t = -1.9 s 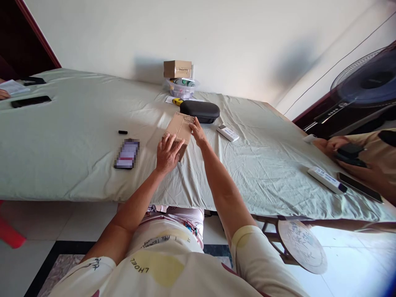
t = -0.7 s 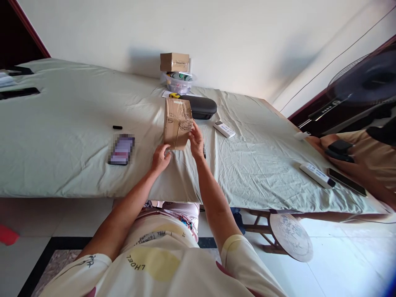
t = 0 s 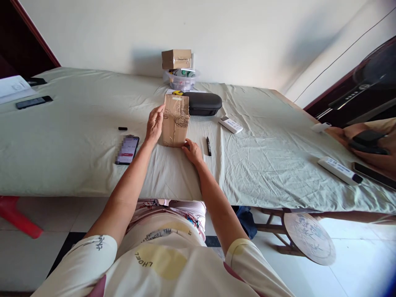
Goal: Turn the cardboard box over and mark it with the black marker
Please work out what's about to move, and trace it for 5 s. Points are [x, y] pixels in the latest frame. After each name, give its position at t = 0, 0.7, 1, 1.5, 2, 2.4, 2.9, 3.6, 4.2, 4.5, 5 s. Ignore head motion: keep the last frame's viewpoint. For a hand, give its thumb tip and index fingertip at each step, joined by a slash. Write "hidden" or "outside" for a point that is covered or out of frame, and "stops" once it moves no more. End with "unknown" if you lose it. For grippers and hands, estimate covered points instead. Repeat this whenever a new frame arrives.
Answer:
brown cardboard box with scribbles: [176, 120] [178, 120] [178, 121] [181, 123] [185, 125] [188, 124] [188, 125] [186, 124] [188, 122] [189, 123] [190, 127]
left hand: [160, 114]/[163, 105] [167, 131]/[167, 128] [165, 139]/[164, 134] [172, 140]/[165, 131] [181, 148]/[184, 148] [187, 121]/[169, 104] [185, 116]/[179, 113] [167, 139]/[169, 136] [172, 145]/[170, 143] [170, 145]/[170, 145] [169, 147]/[171, 148]
right hand: [182, 147]/[182, 140] [182, 143]/[184, 137] [182, 143]/[184, 141] [178, 146]/[183, 151] [203, 138]/[207, 132] [193, 130]/[204, 117] [196, 126]/[202, 119] [201, 123]/[203, 114] [193, 148]/[194, 142] [192, 149]/[194, 144] [193, 150]/[195, 147]

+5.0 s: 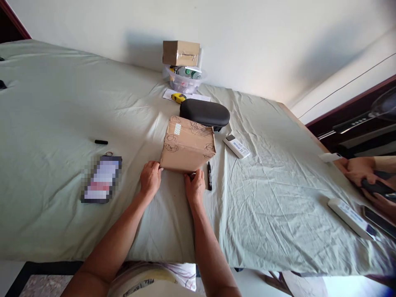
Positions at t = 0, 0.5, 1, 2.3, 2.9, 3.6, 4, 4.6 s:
brown cardboard box with scribbles: [187, 145] [190, 147] [186, 147] [181, 145] [179, 146] [181, 148] [186, 146] [171, 150]
left hand: [158, 168]/[160, 169] [166, 171]/[163, 169] [157, 168]/[159, 167] [159, 169]/[155, 168] [160, 161]/[157, 149] [164, 146]/[165, 137] [163, 162]/[163, 158] [151, 162]/[147, 155]
right hand: [187, 175]/[190, 170] [187, 175]/[191, 176] [191, 177]/[190, 171] [179, 172]/[187, 173] [180, 172]/[187, 167] [181, 171]/[186, 165] [184, 170]/[192, 158] [175, 174]/[180, 162]

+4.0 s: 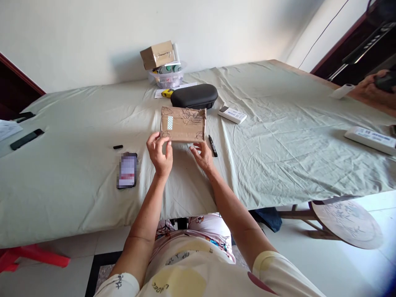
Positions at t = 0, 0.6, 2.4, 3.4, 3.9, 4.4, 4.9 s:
brown cardboard box with scribbles: [183, 125] [174, 135] [174, 133] [175, 133] [174, 134] [177, 133] [178, 132]
black marker: [213, 146] [213, 146] [213, 146] [213, 146] [210, 145] [212, 138] [173, 160]
left hand: [168, 142]/[168, 139] [161, 149]/[156, 145] [164, 147]/[158, 137] [160, 146]/[161, 136] [163, 146]/[162, 136] [169, 149]/[164, 137] [170, 150]/[165, 137]
right hand: [189, 147]/[193, 137] [183, 153]/[185, 144] [182, 146]/[187, 131] [183, 147]/[189, 132] [212, 148]/[210, 145] [204, 144]/[214, 131] [176, 160]/[173, 151]

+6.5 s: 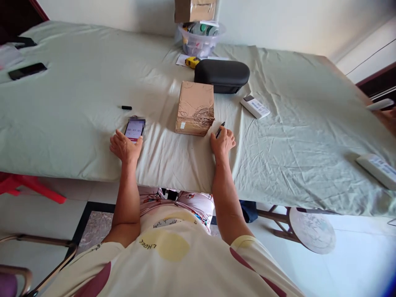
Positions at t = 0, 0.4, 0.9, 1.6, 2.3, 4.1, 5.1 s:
black marker: [220, 130] [227, 125] stops
smartphone with lit screen: [134, 130] [138, 133] [180, 133] [147, 128] [138, 135] stops
left hand: [140, 138]/[118, 131] [143, 144]/[128, 137] [186, 147]/[167, 138] [158, 140]/[142, 134] [201, 171]/[201, 175] [219, 224]/[214, 223] [182, 118]/[185, 115]
right hand: [213, 135]/[220, 128] [228, 126]/[229, 120] [182, 170]/[178, 163] [178, 154]/[173, 146] [226, 129]/[210, 126] [224, 127]/[226, 121] [209, 122]/[209, 125]

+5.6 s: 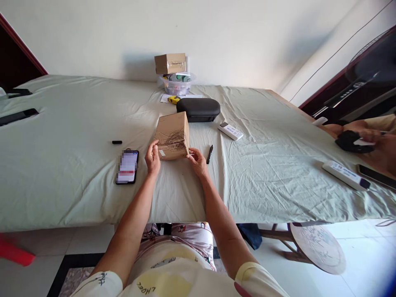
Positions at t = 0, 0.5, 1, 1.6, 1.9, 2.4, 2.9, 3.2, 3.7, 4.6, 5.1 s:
brown cardboard box with scribbles: [172, 136] [172, 135] [173, 135] [173, 135] [174, 135] [173, 136] [176, 136] [184, 139] [178, 136] [173, 135] [172, 134]
left hand: [154, 145]/[158, 141] [158, 146]/[161, 142] [158, 146]/[161, 142] [159, 147]/[161, 141] [159, 147]/[162, 141] [159, 146]/[162, 141] [159, 145]/[161, 142] [167, 150]/[168, 149] [162, 147]/[165, 151] [157, 148]/[159, 152] [171, 151]/[154, 140]
right hand: [186, 155]/[188, 150] [187, 153]/[188, 148] [186, 154]/[187, 148] [187, 154]/[188, 148] [187, 154]/[188, 149] [187, 154]/[189, 149] [192, 154]/[192, 146] [195, 153]/[193, 145] [184, 156]/[187, 147] [179, 158]/[181, 154] [181, 158]/[181, 158]

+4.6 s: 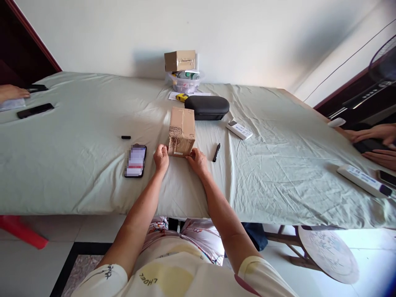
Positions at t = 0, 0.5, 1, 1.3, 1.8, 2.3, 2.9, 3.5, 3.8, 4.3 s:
brown cardboard box with scribbles: [181, 132] [180, 131] [185, 132] [186, 133] [187, 138] [186, 141] [185, 141] [179, 137] [182, 136] [186, 138]
left hand: [164, 144]/[166, 148] [178, 148]/[162, 137] [183, 149]/[163, 136] [180, 148]/[166, 136] [169, 144]/[170, 136] [161, 144]/[163, 132] [166, 144]/[163, 135] [155, 141]/[152, 132] [162, 142]/[156, 132] [184, 153]/[163, 139]
right hand: [186, 156]/[188, 151] [188, 155]/[188, 155] [181, 156]/[179, 155] [180, 157]/[179, 155] [207, 148]/[209, 146] [212, 148]/[212, 147] [209, 148]/[207, 148] [203, 149]/[202, 150] [204, 149]/[204, 150] [188, 154]/[210, 146]

